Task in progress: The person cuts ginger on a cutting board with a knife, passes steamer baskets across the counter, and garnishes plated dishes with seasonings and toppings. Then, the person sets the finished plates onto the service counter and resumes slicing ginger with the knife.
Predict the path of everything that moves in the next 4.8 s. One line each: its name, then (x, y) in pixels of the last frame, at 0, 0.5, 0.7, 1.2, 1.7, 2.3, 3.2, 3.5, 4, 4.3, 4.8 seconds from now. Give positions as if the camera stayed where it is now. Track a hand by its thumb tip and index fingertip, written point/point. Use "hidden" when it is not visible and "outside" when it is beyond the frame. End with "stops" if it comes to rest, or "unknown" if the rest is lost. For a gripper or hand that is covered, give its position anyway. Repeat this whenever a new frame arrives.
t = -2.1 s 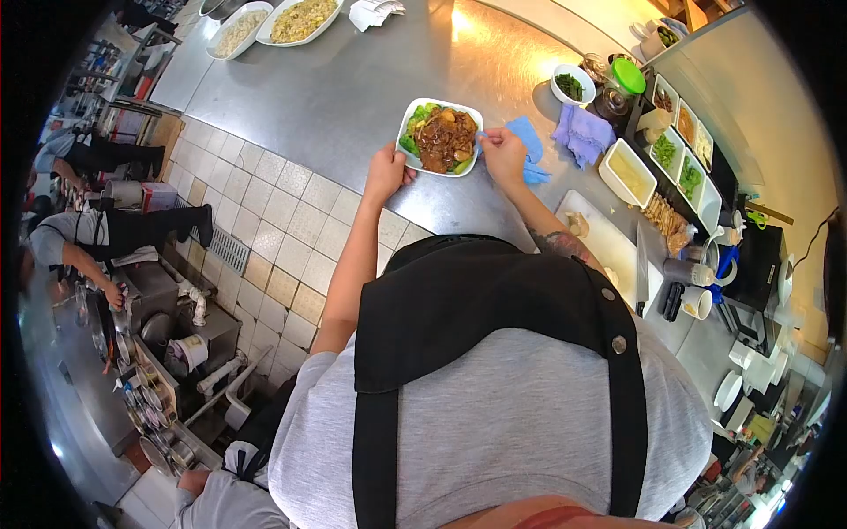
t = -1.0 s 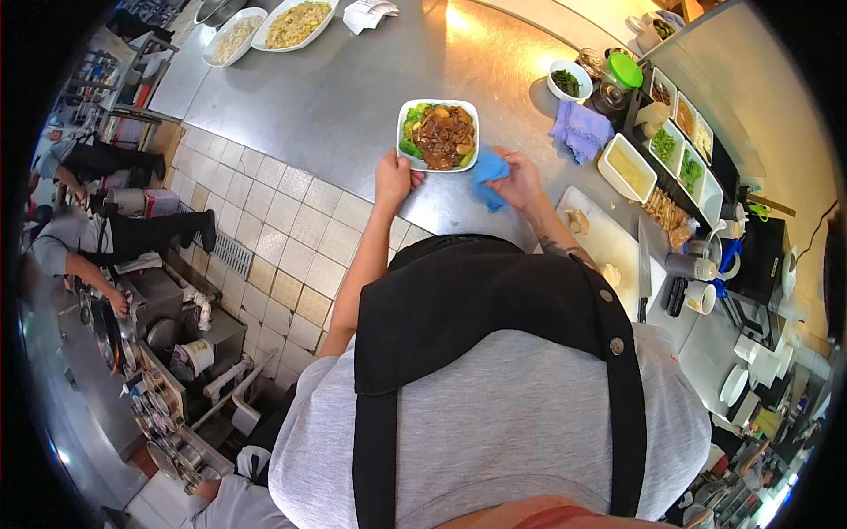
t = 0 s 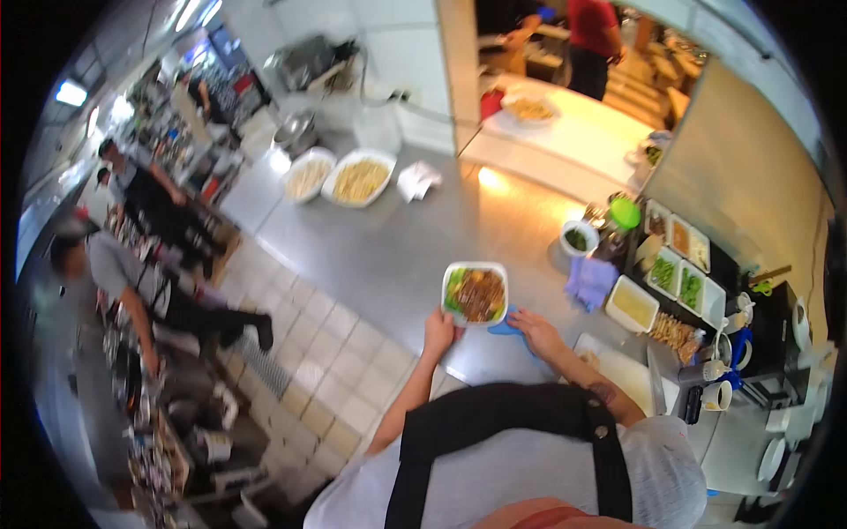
square white bowl of meat and greens: (475, 294) (479, 303) (484, 313) (485, 317) (484, 308) (491, 291) stops
blue cloth: (511, 329) (545, 306) (541, 307) (527, 310) (529, 326) (515, 341) stops
seasoning shaker bottle: (648, 251) (648, 251) (648, 251) (648, 251) (648, 251) (648, 251) (652, 249) (643, 203) (512, 278) (523, 285) (648, 209)
left hand: (447, 313)/(452, 314) (447, 319)/(454, 319) (449, 313)/(451, 318) (449, 314)/(457, 314) (454, 324)/(461, 323) (490, 322)/(494, 330) (466, 332)/(471, 343) (470, 330)/(472, 342) (467, 330)/(470, 341) (468, 329)/(471, 339) (466, 328)/(471, 347)
right hand: (523, 332)/(511, 323) (558, 316)/(561, 313) (550, 302)/(555, 303) (514, 303)/(517, 298) (518, 323)/(520, 320) (515, 330)/(516, 327) (644, 248)/(661, 248) (634, 217)/(650, 202) (528, 284)/(528, 275) (533, 297)/(532, 277) (638, 211)/(660, 196)

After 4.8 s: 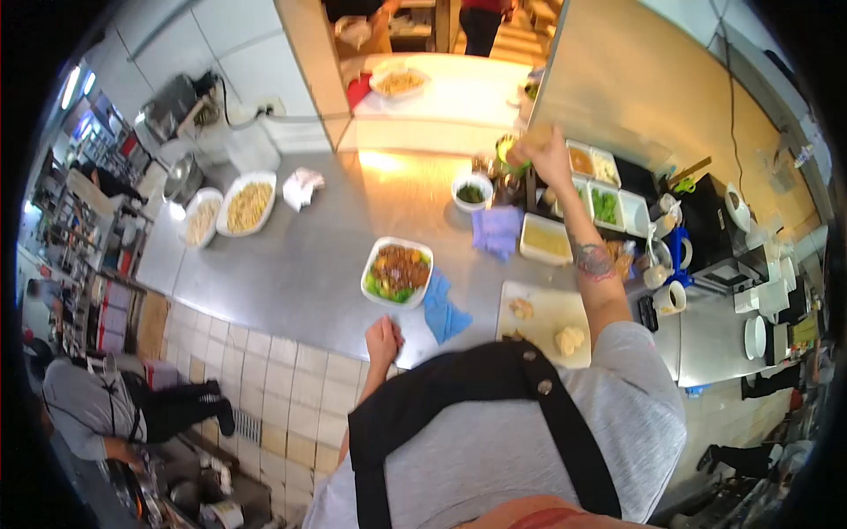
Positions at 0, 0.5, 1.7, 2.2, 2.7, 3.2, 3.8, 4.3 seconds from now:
seasoning shaker bottle: (532, 143) (550, 182) stops
white plate of pale rice: (201, 218) (201, 218) (196, 220) (191, 235) (221, 278) (288, 277) (306, 272) (307, 272)
left hand: (385, 317)/(397, 333) (389, 326)/(391, 320) (187, 242)/(193, 241) (191, 259)/(191, 255) (218, 317)/(219, 310) (272, 317)/(280, 313) (276, 314)/(288, 310) (276, 313)/(289, 310)
right hand: (520, 147)/(540, 126) (538, 176)/(563, 155) (469, 255)/(502, 247) (434, 232)/(461, 217) (424, 182)/(438, 164) outside outside outside

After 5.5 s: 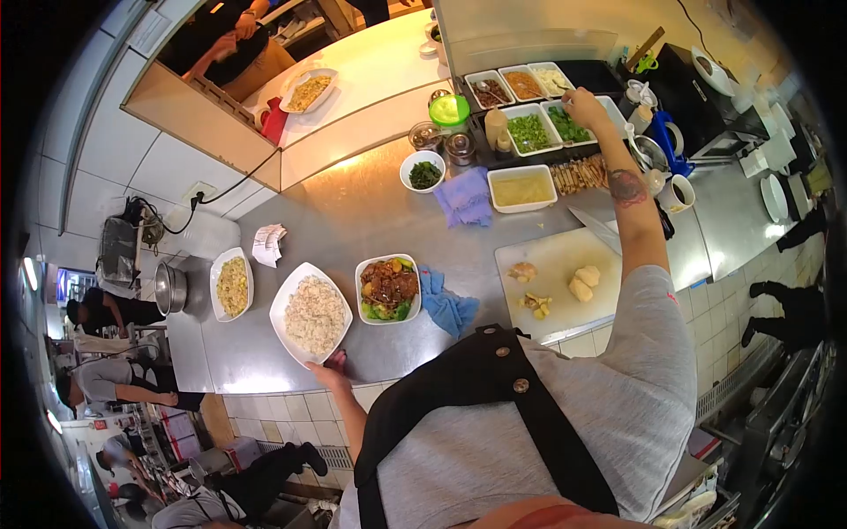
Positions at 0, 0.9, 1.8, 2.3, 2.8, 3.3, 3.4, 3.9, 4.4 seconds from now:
white plate of pale rice: (311, 315) (305, 312) (404, 217) (431, 205) (423, 216) (347, 294) (326, 323) (316, 374) (310, 324)
small metal spoon: (556, 86) (528, 83) (539, 78) (460, 148) (429, 176) (524, 52) (534, 72) hidden hidden
left hand: (303, 363)/(321, 350) (320, 350)/(314, 333) (388, 272)/(391, 250) (413, 255)/(418, 231) (408, 274)/(409, 243) (357, 353)/(352, 327) (344, 375)/(336, 350) (338, 406)/(330, 388) (319, 358)/(325, 347)
right hand: (566, 105)/(564, 101) (538, 80)/(540, 80) (552, 77)/(558, 80) (488, 143)/(488, 145) (457, 170)/(462, 167) (543, 65)/(546, 68) (551, 78)/(555, 82) (536, 110)/(547, 109) (420, 236)/(425, 243)

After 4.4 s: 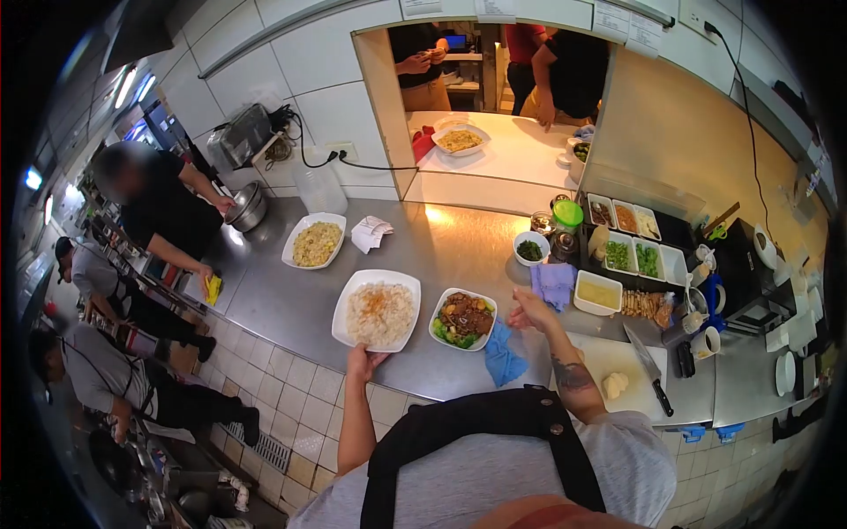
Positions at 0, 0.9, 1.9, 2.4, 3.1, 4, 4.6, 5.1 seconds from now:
blue cloth: (504, 354) (499, 354) (522, 341) stops
white plate of pale rice: (377, 311) (390, 300) stops
grilled meat skewer: hidden hidden hidden hidden (638, 437) (514, 377) (457, 345) (473, 345)
left hand: (367, 342)/(376, 338) (385, 452)/(382, 452) (419, 420)/(425, 391) (436, 438)/(438, 421) (445, 433)/(436, 420) (407, 409)/(407, 389) (356, 388)/(348, 369) (362, 366)/(366, 370)
right hand: (516, 289)/(511, 299) (499, 351)/(507, 345) (534, 498)/(543, 491) (596, 470)/(599, 464) (636, 435)/(630, 439) (529, 375)/(534, 374) (477, 359)/(475, 351) (487, 336)/(481, 335)

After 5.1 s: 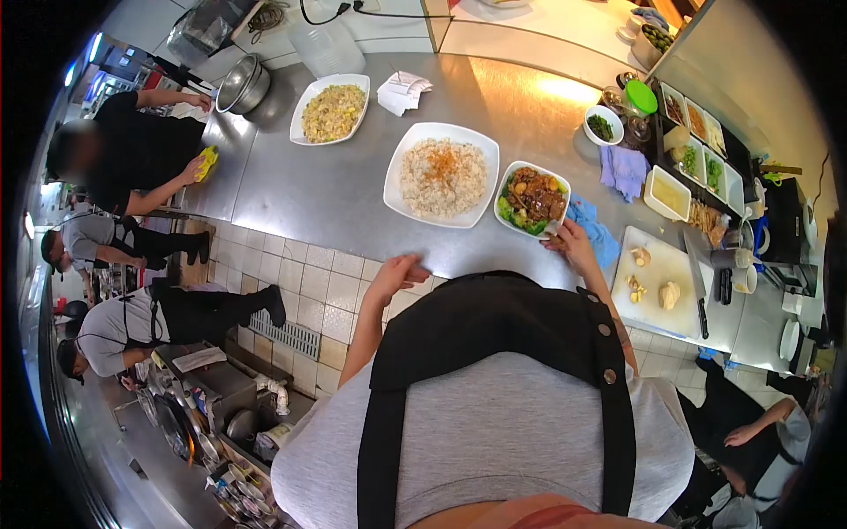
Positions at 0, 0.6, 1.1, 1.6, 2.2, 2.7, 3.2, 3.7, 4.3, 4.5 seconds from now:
square white bowl of meat and greens: (532, 200) (534, 116) (544, 67) (559, 63) stops
white plate of pale rice: (442, 175) (447, 133) (467, 72) (485, 57) stops
grilled meat skewer: (549, 235) (554, 141) (559, 86) (559, 90) stops
left hand: (414, 259)/(415, 261) (440, 171)/(449, 169) (466, 91)/(477, 94) (468, 145)/(454, 123) (434, 186)/(422, 170) (434, 186)/(422, 170) (434, 185)/(423, 170) (434, 186)/(422, 171) (434, 190)/(428, 177) (444, 189)/(439, 176)
right hand: (559, 224)/(550, 220) (556, 135)/(547, 137) (559, 81)/(554, 84) (539, 79)/(537, 78) unknown

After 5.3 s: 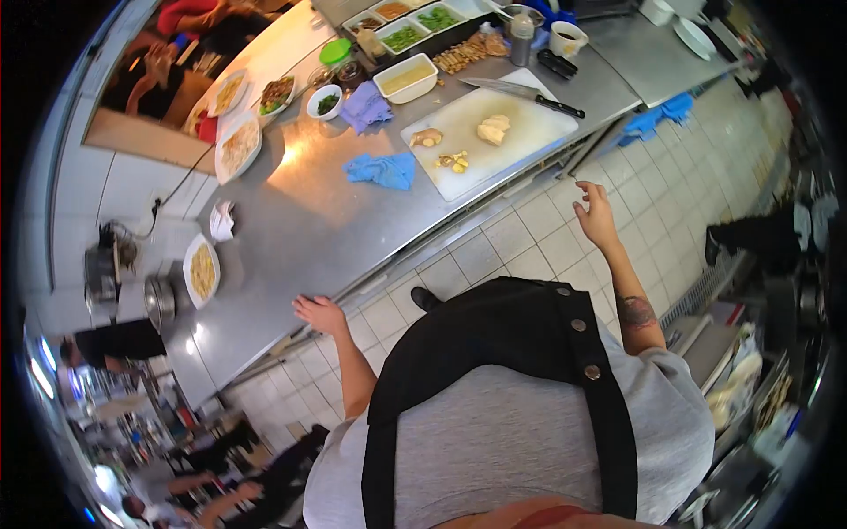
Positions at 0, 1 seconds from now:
left hand: (317, 296)/(300, 297) (510, 137)/(501, 119)
right hand: (576, 204)/(579, 183) (557, 111)/(553, 100)

